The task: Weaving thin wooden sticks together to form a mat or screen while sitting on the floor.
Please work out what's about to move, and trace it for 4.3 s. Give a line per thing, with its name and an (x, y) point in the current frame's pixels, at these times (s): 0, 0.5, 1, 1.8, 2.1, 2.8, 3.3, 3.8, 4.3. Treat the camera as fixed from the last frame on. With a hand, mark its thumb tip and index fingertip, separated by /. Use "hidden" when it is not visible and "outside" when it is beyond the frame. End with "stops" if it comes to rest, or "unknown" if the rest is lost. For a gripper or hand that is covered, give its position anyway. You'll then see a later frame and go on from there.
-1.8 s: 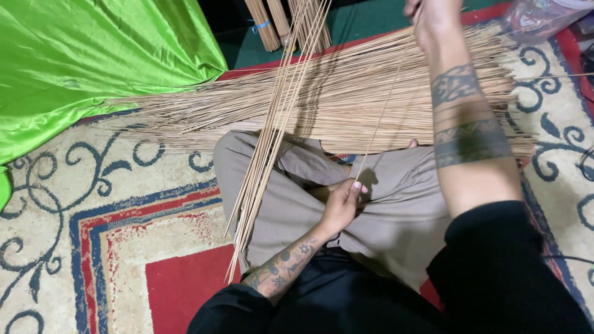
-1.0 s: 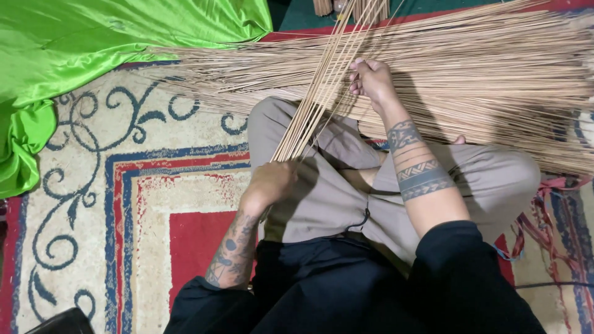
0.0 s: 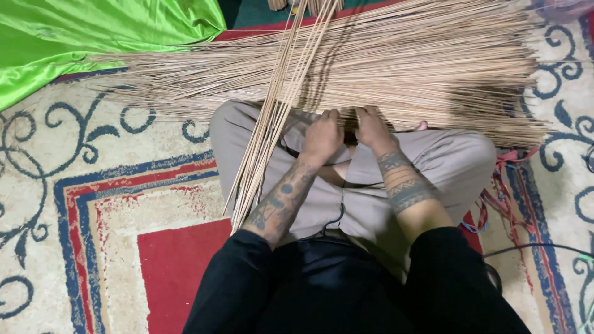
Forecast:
thin wooden stick: hidden hidden hidden (451, 165) (454, 156) (491, 124) (462, 141) (452, 147) (448, 155)
left hand: (338, 131)/(335, 116) (332, 124)/(331, 122) (330, 115)/(333, 114) (366, 138)/(376, 129) (343, 131)/(350, 123) (364, 147)/(371, 145) (321, 145)/(318, 134) (316, 140)/(318, 136) (331, 147)/(330, 131)
right hand: (357, 128)/(357, 109) (363, 118)/(361, 114) (374, 114)/(378, 106) (390, 138)/(379, 133) (509, 152)/(494, 152) (417, 130)/(406, 132) (395, 135)/(381, 135) (370, 141)/(362, 139) (364, 143)/(358, 139)

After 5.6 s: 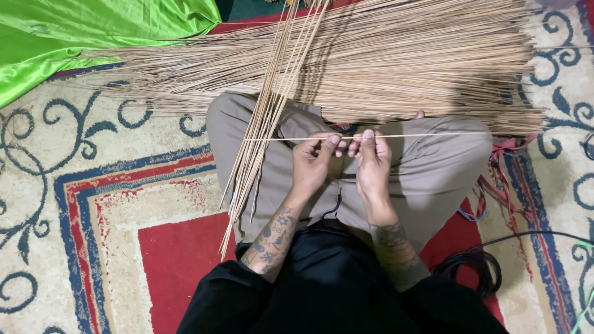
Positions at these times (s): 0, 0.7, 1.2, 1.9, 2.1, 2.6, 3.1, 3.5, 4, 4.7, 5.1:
thin wooden stick: (422, 135) (408, 133) (400, 134) (371, 137) (366, 138) (353, 139) (347, 137) (343, 138) (331, 138) (314, 139) (312, 140)
left hand: (335, 137)/(341, 136) (320, 136)/(325, 130) (335, 142)/(341, 136) (327, 135)/(333, 134) (333, 138)/(340, 137) (334, 142)/(340, 136) (321, 135)/(328, 132) (329, 136)/(334, 131) (325, 136)/(332, 136) (331, 138)/(338, 137) (332, 143)/(338, 137)
right hand: (370, 131)/(356, 136) (374, 128)/(359, 135) (365, 131)/(352, 138) (374, 129)/(363, 131) (370, 133)/(359, 133) (369, 132)/(358, 134) (368, 130)/(356, 132) (360, 130)/(349, 135) (347, 142)/(341, 135) (358, 134)/(350, 138) (358, 134)/(350, 137)

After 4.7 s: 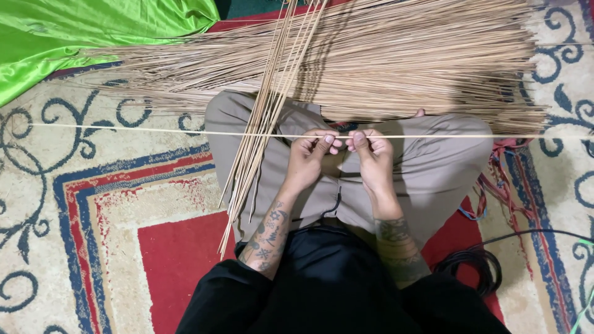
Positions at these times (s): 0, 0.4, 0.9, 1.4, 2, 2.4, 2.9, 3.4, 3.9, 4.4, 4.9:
thin wooden stick: (314, 136) (311, 137) (289, 135) (270, 128) (264, 133) (254, 127) (245, 127) (237, 136) (232, 151) (219, 122) (208, 126)
left hand: (331, 135)/(338, 134) (332, 140)/(338, 134) (325, 136)/(333, 134) (298, 127)/(305, 122) (322, 133)/(330, 134) (302, 124)/(310, 131) (308, 128)/(318, 133) (334, 136)/(341, 135) (334, 148)/(340, 138) (301, 126)/(310, 127) (312, 131)/(323, 133)
right hand: (358, 131)/(351, 135) (358, 131)/(351, 134) (353, 134)/(345, 139) (380, 125)/(371, 124) (346, 137)/(340, 138) (367, 132)/(361, 128) (365, 131)/(360, 131) (353, 134)/(347, 136) (364, 129)/(354, 139) (399, 123)/(379, 135) (354, 137)/(345, 142)

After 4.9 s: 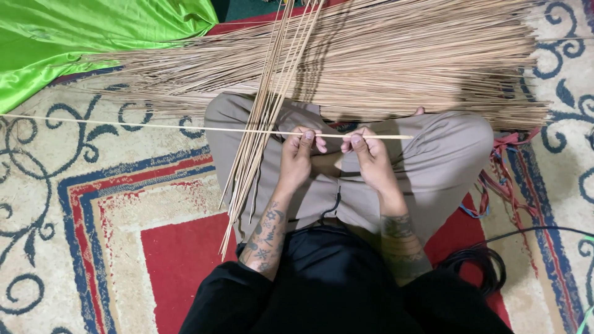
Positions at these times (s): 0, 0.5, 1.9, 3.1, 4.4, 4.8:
thin wooden stick: (206, 128) (199, 117) (365, 95) hidden hidden hidden
left hand: (310, 130)/(321, 132) (288, 119)/(297, 125) (344, 156)/(337, 165) (284, 118)/(279, 115) (365, 112)/(375, 112) (332, 108)/(343, 105)
right hand: (352, 136)/(343, 140) (377, 129)/(373, 125) outside (355, 109)/(352, 108) (430, 115)/(425, 115) (491, 119)/(481, 116)

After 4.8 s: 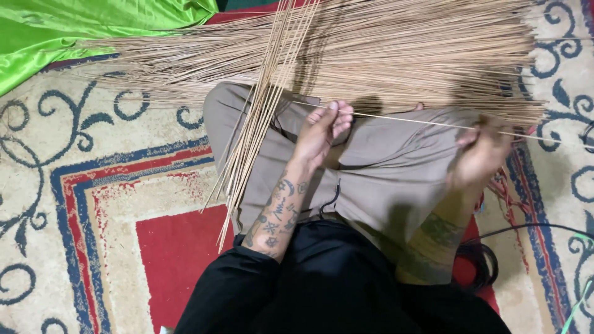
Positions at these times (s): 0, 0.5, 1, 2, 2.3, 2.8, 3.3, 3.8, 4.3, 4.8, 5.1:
thin wooden stick: (441, 124) (453, 129) (435, 137) (408, 134) (400, 136) (396, 134) (372, 128) (371, 135) (363, 128) (356, 135) (354, 135)
left hand: (333, 106)/(344, 103) (314, 110)/(321, 109) (320, 122)/(326, 121) (338, 133)/(335, 117) (348, 134)/(351, 135) (342, 136)/(342, 129) (313, 120)/(318, 121) (341, 135)/(350, 134) (318, 124)/(326, 123) (339, 134)/(347, 132) (344, 141)/(349, 128)
right hand: (491, 120)/(481, 117) (398, 116)/(387, 121) (372, 129)/(365, 127) (370, 127)/(367, 134) (371, 126)/(358, 138) (369, 126)/(359, 137) (380, 124)/(371, 133) (374, 127)/(363, 145) (395, 123)/(380, 138) (384, 127)/(366, 146) (379, 126)/(364, 146)

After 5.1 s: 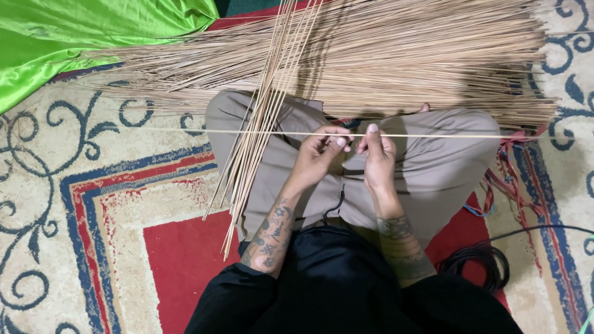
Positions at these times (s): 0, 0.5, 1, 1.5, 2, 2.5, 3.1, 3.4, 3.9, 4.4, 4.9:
thin wooden stick: (353, 135) (351, 136) (330, 132) (329, 135) (320, 133) (283, 132) (283, 134) (283, 126) (283, 130) (269, 126) (268, 123)
left hand: (342, 142)/(346, 129) (340, 132)/(347, 138) (336, 134)/(343, 134) (338, 133)/(349, 139) (332, 132)/(340, 132) (346, 137)/(351, 140) (342, 138)/(350, 138) (332, 131)/(339, 129) (336, 136)/(343, 134) (336, 142)/(335, 139) (303, 122)/(309, 124)
right hand: (377, 125)/(363, 146) (362, 128)/(353, 142) (367, 129)/(355, 139) (369, 130)/(355, 140) (376, 127)/(362, 144) (368, 128)/(354, 152) (366, 130)/(353, 152) (366, 128)/(353, 147) (370, 129)/(357, 148) (378, 126)/(364, 146) (376, 128)/(370, 138)

